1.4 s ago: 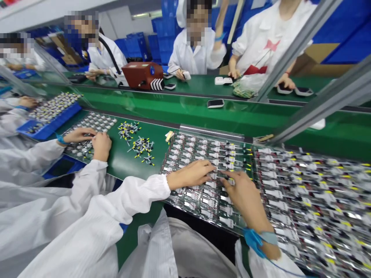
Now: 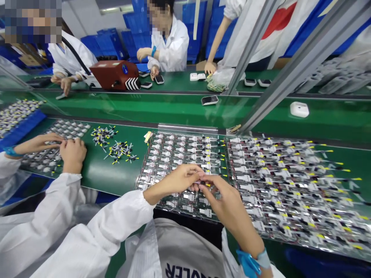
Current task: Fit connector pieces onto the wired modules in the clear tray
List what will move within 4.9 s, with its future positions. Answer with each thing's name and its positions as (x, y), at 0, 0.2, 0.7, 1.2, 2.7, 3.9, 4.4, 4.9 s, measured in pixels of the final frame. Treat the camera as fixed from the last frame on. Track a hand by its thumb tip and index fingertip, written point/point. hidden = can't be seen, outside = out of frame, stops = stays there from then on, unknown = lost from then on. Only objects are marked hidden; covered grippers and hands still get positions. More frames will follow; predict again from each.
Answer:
black connector with yellow tip: (201, 180) (203, 181) (202, 181) (199, 182) (197, 181) (195, 180) (215, 181) (215, 181)
left hand: (204, 172)/(204, 177) (199, 172)/(202, 171) (184, 180)/(193, 182) (184, 180)/(191, 183) (192, 183)/(194, 179) (193, 183)/(194, 179) (156, 166)/(164, 162) (130, 161)/(132, 158)
right hand: (203, 185)/(199, 180) (205, 183)/(199, 181) (205, 181)/(203, 183) (201, 182)/(197, 183) (200, 182)/(196, 182) (198, 181)/(194, 181) (205, 185)/(204, 181) (208, 185)/(208, 183)

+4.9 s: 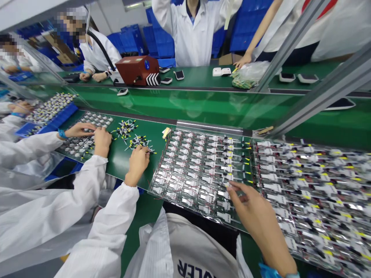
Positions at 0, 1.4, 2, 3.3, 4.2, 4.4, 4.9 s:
black connector with yellow tip: (146, 150) (206, 184) (227, 196) (220, 193) stops
left hand: (148, 153)/(150, 151) (199, 187)/(210, 188) (203, 189)/(208, 190) (208, 192)/(212, 188) stops
right hand: (230, 187)/(228, 185) (238, 196)/(235, 193) (226, 196)/(225, 199) (217, 192)/(214, 194) stops

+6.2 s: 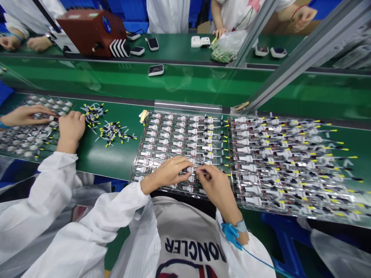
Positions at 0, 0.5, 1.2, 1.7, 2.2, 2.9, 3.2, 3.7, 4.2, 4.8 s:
black connector with yellow tip: (200, 171) (199, 171) (198, 172) (198, 171) (200, 173) (221, 165) stops
black connector with yellow tip: hidden hidden hidden hidden hidden (124, 137) (123, 137) (175, 163) (204, 187) (211, 185)
left hand: (191, 172)/(194, 168) (191, 172)/(194, 168) (191, 174)/(194, 170) (191, 174)/(194, 169) (192, 175)/(193, 173) (126, 139)/(128, 138) (126, 136)/(129, 136) (166, 164)/(170, 165) (194, 188)/(200, 187) (183, 179)/(195, 180)
right hand: (198, 171)/(196, 173) (197, 171)/(195, 173) (196, 170)/(194, 172) (196, 170)/(195, 173) (197, 171)/(195, 171) (210, 173)/(209, 172) (212, 173)/(211, 171) (202, 179)/(198, 163) (204, 194)/(200, 175) (211, 185)/(208, 184)

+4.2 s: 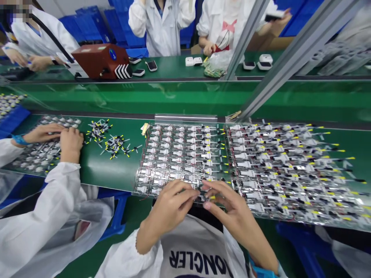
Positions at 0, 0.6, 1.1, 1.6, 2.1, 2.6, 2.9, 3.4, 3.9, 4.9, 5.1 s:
black connector with yellow tip: (204, 194) (212, 192) (210, 195) (209, 195) (202, 190) (201, 190) (201, 189) (201, 189) (200, 189) (198, 191) (220, 181)
left hand: (194, 196)/(200, 194) (185, 188)/(196, 188) (188, 192)/(192, 190) (193, 190)/(193, 187) (192, 191)/(196, 185) (192, 191)/(198, 184) (192, 190)/(197, 185) (192, 190)/(196, 185) (193, 190)/(196, 185) (193, 192)/(196, 187) (193, 196)/(197, 183)
right hand: (204, 200)/(200, 183) (211, 193)/(209, 192) (206, 195)/(204, 197) (205, 193)/(201, 193) (200, 187)/(197, 189) (200, 187)/(197, 190) (200, 187)/(196, 189) (199, 187)/(196, 190) (199, 187)/(196, 189) (199, 188)/(196, 190) (200, 191)/(200, 187)

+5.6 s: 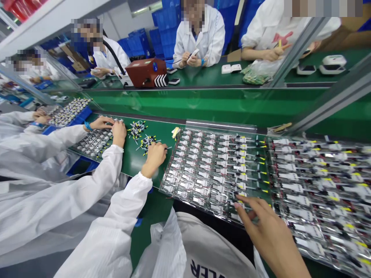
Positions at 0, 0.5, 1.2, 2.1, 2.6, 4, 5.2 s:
black connector with yellow tip: (166, 148) (223, 201) (257, 215) (241, 217) (240, 214) (233, 212) (231, 210)
left hand: (164, 149)/(166, 148) (226, 195)/(215, 195) (213, 208)/(221, 208) (220, 211)/(217, 207) (218, 207)/(219, 207) (219, 209)/(224, 205) (222, 210)/(225, 206)
right hand: (237, 204)/(236, 199) (227, 208)/(223, 200) (256, 219)/(246, 213) (236, 215)/(231, 213) (236, 214)/(231, 213) (231, 209)/(227, 212) (231, 209)/(225, 210)

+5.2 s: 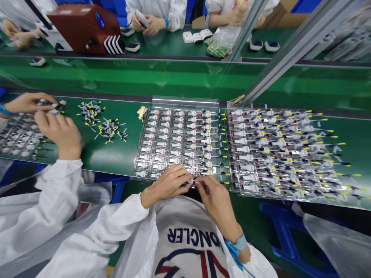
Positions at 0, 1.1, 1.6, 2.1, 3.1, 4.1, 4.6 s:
black connector with yellow tip: (198, 183) (197, 182) (223, 172) stops
black connector with yellow tip: hidden hidden hidden (119, 137) (139, 141) (185, 175) (193, 187)
left hand: (192, 184)/(194, 179) (191, 184)/(193, 181) (186, 184)/(192, 177) (117, 139)/(121, 135) (141, 147)/(140, 140) (167, 180)/(176, 180) (168, 181)/(176, 179)
right hand: (199, 181)/(195, 183) (197, 180)/(193, 183) (213, 184)/(211, 178) (207, 182)/(205, 179) (200, 185)/(199, 183) (193, 176)/(192, 177) (188, 185)/(185, 185)

